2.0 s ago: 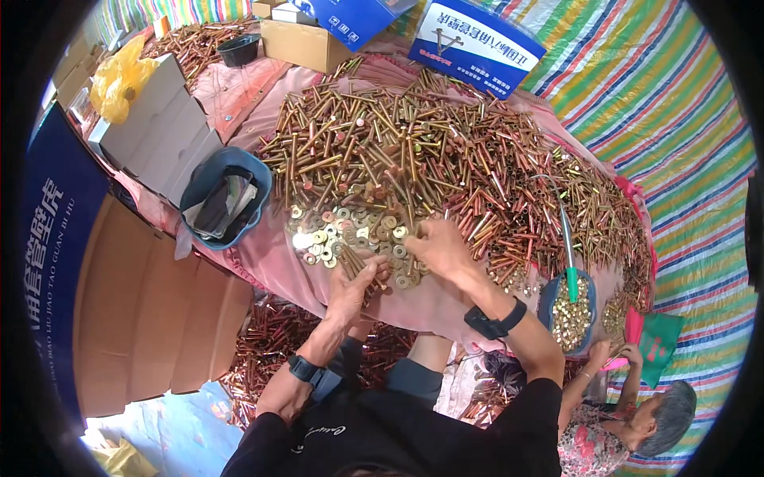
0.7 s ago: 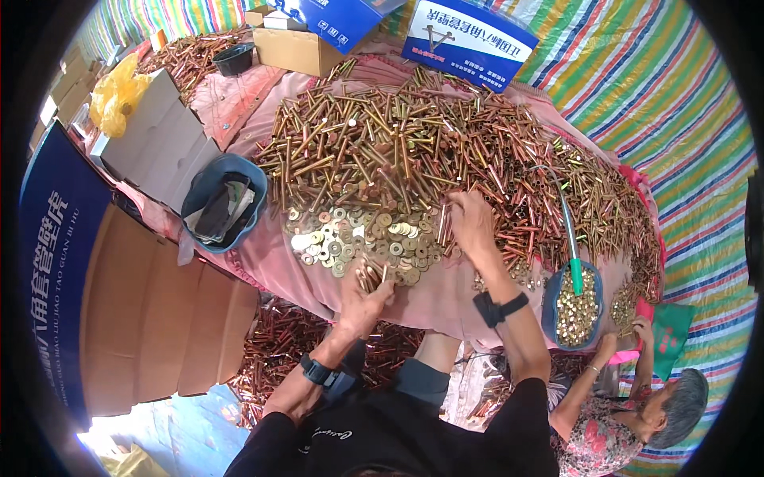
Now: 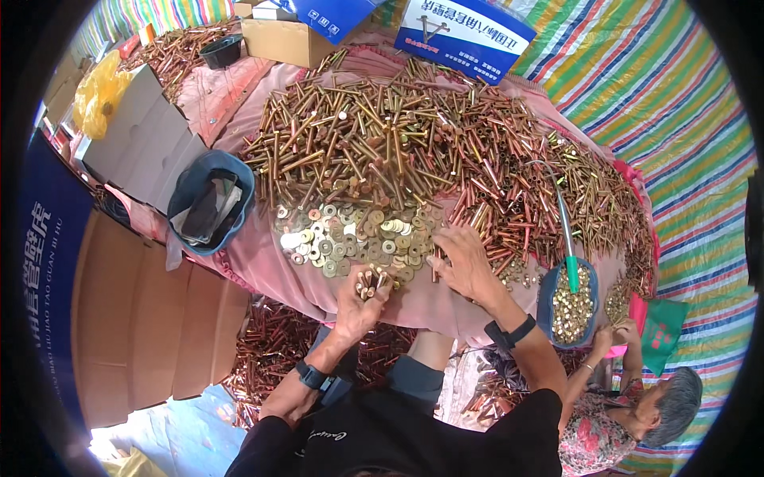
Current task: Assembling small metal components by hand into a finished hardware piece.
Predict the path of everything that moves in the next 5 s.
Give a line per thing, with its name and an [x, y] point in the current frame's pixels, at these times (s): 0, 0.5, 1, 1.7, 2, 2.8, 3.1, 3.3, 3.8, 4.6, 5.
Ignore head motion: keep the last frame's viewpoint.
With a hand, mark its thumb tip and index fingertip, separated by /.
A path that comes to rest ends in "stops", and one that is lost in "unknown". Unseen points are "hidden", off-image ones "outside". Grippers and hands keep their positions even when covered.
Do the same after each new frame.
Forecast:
bunch of brass-colored bolts: [371, 284] [376, 288] [374, 289] [376, 285] [379, 287] [374, 287] [379, 288] [378, 290] [376, 285] [396, 291] [397, 294]
left hand: [386, 285]/[381, 272] [390, 292]/[386, 277] [390, 294]/[385, 280] [389, 287]/[387, 280] [393, 294]/[390, 280] [390, 289]/[388, 281] [392, 290]/[390, 279] [393, 293]/[392, 283] [393, 290]/[389, 281] [411, 297]/[409, 288] [412, 300]/[411, 290]
right hand: [435, 256]/[440, 240] [432, 165]/[434, 162] [438, 222]/[438, 219] [450, 170]/[458, 174] [439, 209]/[434, 197] [452, 228]/[447, 224] [415, 166]/[418, 163] [406, 169]/[410, 168] [458, 202]/[460, 206] [447, 268]/[443, 269] [435, 282]/[431, 291]

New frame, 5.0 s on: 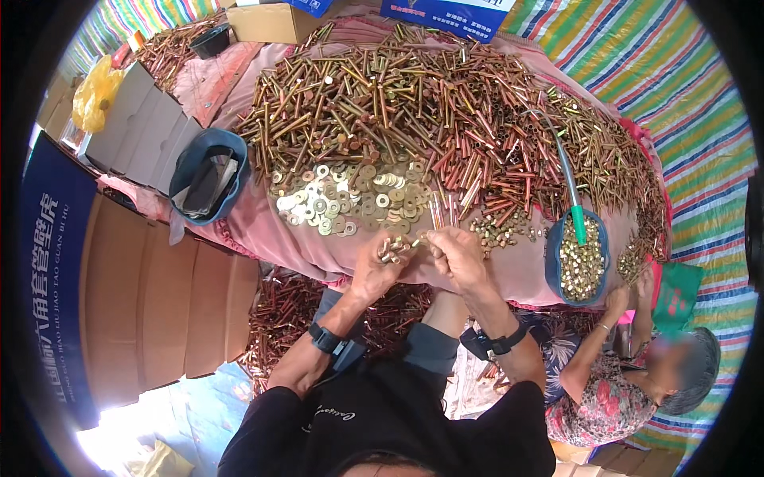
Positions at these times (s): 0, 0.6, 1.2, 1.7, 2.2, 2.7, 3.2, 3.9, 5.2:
right hand: [430, 234]/[428, 244] [430, 230]/[444, 229] [434, 230]/[442, 206] [436, 230]/[459, 190] [436, 232]/[453, 193] [426, 237]/[431, 206] [470, 228]/[472, 221] [469, 224]/[469, 216] [424, 238]/[421, 221]

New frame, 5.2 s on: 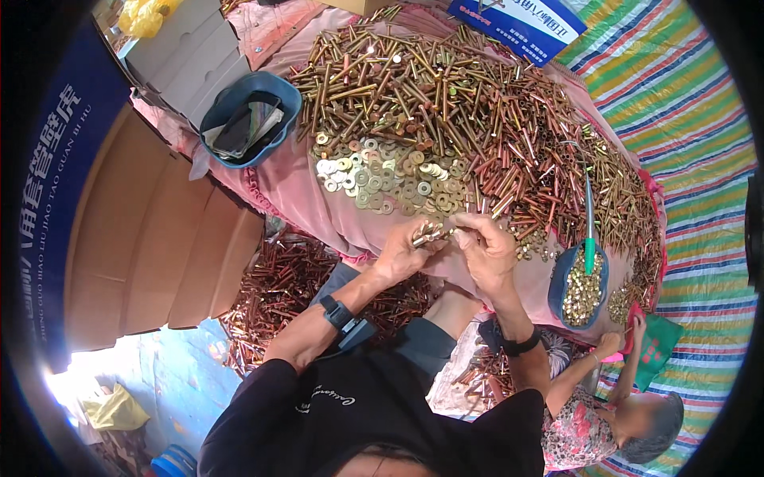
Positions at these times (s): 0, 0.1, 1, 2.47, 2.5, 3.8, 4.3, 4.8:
right hand: [458, 234]/[459, 217] [457, 234]/[458, 219] [459, 237]/[460, 227] [456, 241]/[461, 227] [457, 242]/[461, 228] [452, 240]/[460, 235] [444, 241]/[456, 244] [443, 245]/[454, 235]

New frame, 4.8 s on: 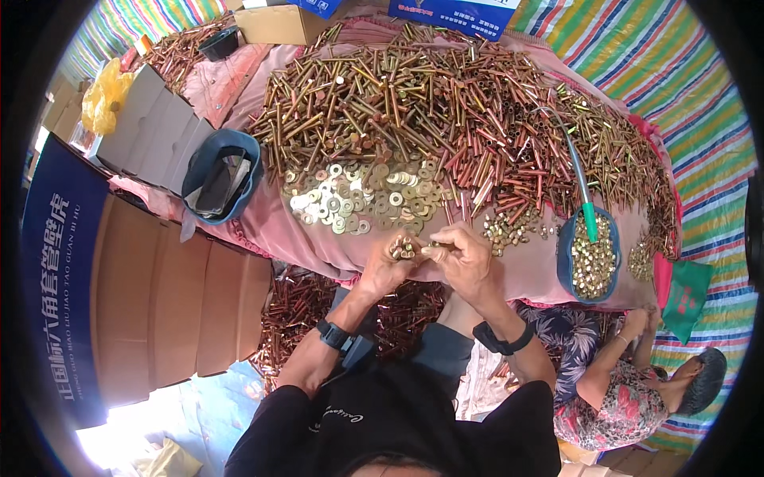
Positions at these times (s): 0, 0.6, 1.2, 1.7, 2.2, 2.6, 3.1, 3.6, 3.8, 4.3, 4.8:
left hand: [420, 256]/[421, 252] [414, 261]/[417, 255] [422, 254]/[417, 247] [421, 245]/[416, 237] [420, 254]/[415, 247] [429, 245]/[421, 239] [421, 243]/[415, 242] [419, 244]/[415, 230] [424, 243]/[417, 229] [425, 243]/[422, 235] [426, 245]/[428, 237]
right hand: [424, 251]/[434, 239] [423, 258]/[436, 244] [437, 228]/[438, 226] [432, 211]/[430, 210] [430, 233]/[432, 232] [446, 219]/[456, 219] [441, 222]/[469, 184] [452, 237]/[454, 226] [484, 239]/[491, 231] [439, 237]/[437, 223] [437, 232]/[436, 217]

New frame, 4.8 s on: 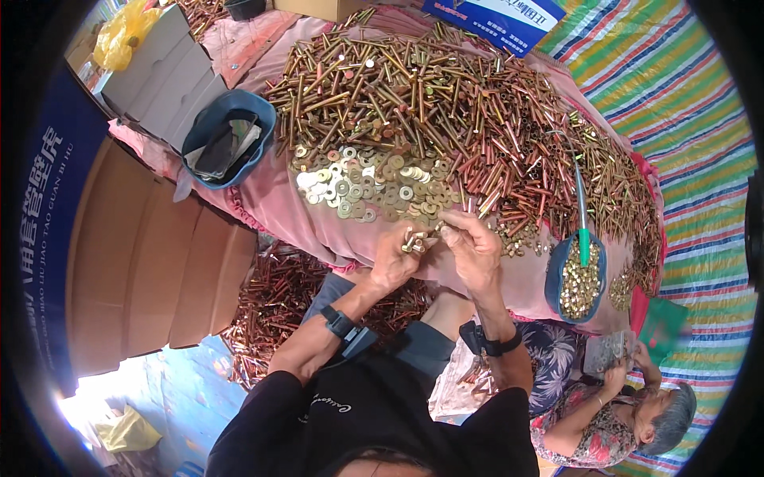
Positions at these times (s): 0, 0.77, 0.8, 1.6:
bunch of brass-colored bolts: [414, 242] [415, 243] [415, 243] [396, 238]
left hand: [427, 243]/[430, 235] [426, 242]/[428, 236] [425, 244]/[429, 236] [416, 240]/[412, 236]
right hand: [444, 231]/[444, 216] [441, 234]/[445, 228] [441, 234]/[447, 228] [419, 235]/[433, 223]

